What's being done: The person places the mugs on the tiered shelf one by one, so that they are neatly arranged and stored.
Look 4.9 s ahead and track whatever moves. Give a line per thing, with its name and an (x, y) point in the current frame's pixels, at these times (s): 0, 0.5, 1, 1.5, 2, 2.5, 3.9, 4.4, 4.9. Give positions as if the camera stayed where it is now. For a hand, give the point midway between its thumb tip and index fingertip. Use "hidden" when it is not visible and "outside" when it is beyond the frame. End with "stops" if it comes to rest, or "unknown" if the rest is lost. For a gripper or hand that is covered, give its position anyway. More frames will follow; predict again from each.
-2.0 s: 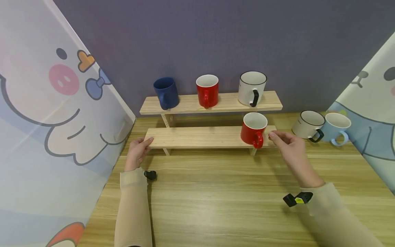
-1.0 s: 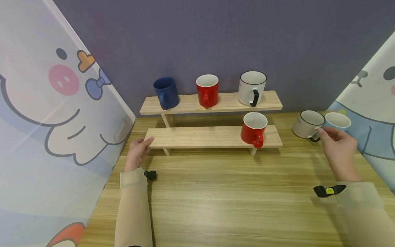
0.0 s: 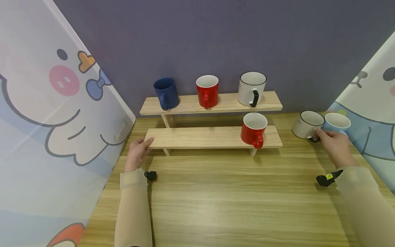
small white mug with black rim and handle: (309, 125) (307, 125) (308, 126) (309, 123) (308, 119) (307, 116) (248, 123) (225, 131) (213, 132)
right hand: (320, 133) (315, 131) (316, 131) (319, 129) (318, 126) (319, 125) (260, 132) (234, 139) (215, 139)

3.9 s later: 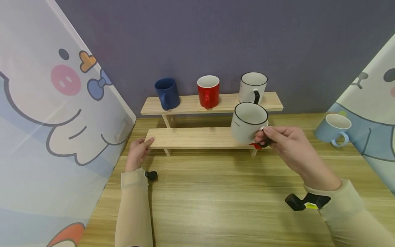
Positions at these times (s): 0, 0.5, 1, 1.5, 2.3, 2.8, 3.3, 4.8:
small white mug with black rim and handle: (249, 123) (226, 131) (214, 132) (211, 130) stops
right hand: (262, 133) (235, 139) (216, 139) (207, 139) (201, 139) (204, 140) (215, 141) (288, 124)

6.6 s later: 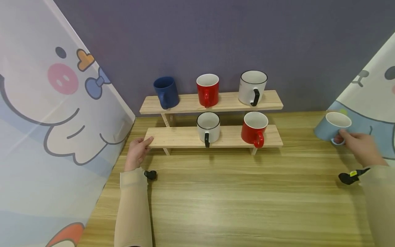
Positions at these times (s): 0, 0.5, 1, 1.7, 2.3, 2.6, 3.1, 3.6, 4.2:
light blue mug: (333, 127) (330, 127) (327, 128) (325, 124) (319, 122) (316, 120) (300, 120) (263, 124) (222, 131)
right hand: (346, 137) (337, 134) (335, 134) (336, 133) (335, 132) (336, 132) (323, 134) (285, 139) (239, 144)

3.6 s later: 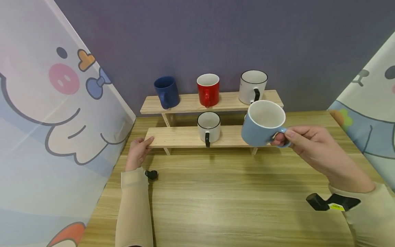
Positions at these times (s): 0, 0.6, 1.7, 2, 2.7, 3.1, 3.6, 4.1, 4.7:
light blue mug: (264, 123) (223, 131) (173, 139) (172, 133) (169, 129) stops
right hand: (285, 139) (240, 143) (176, 150) (168, 143) (159, 141) (158, 141) (159, 144) (167, 142) (194, 139)

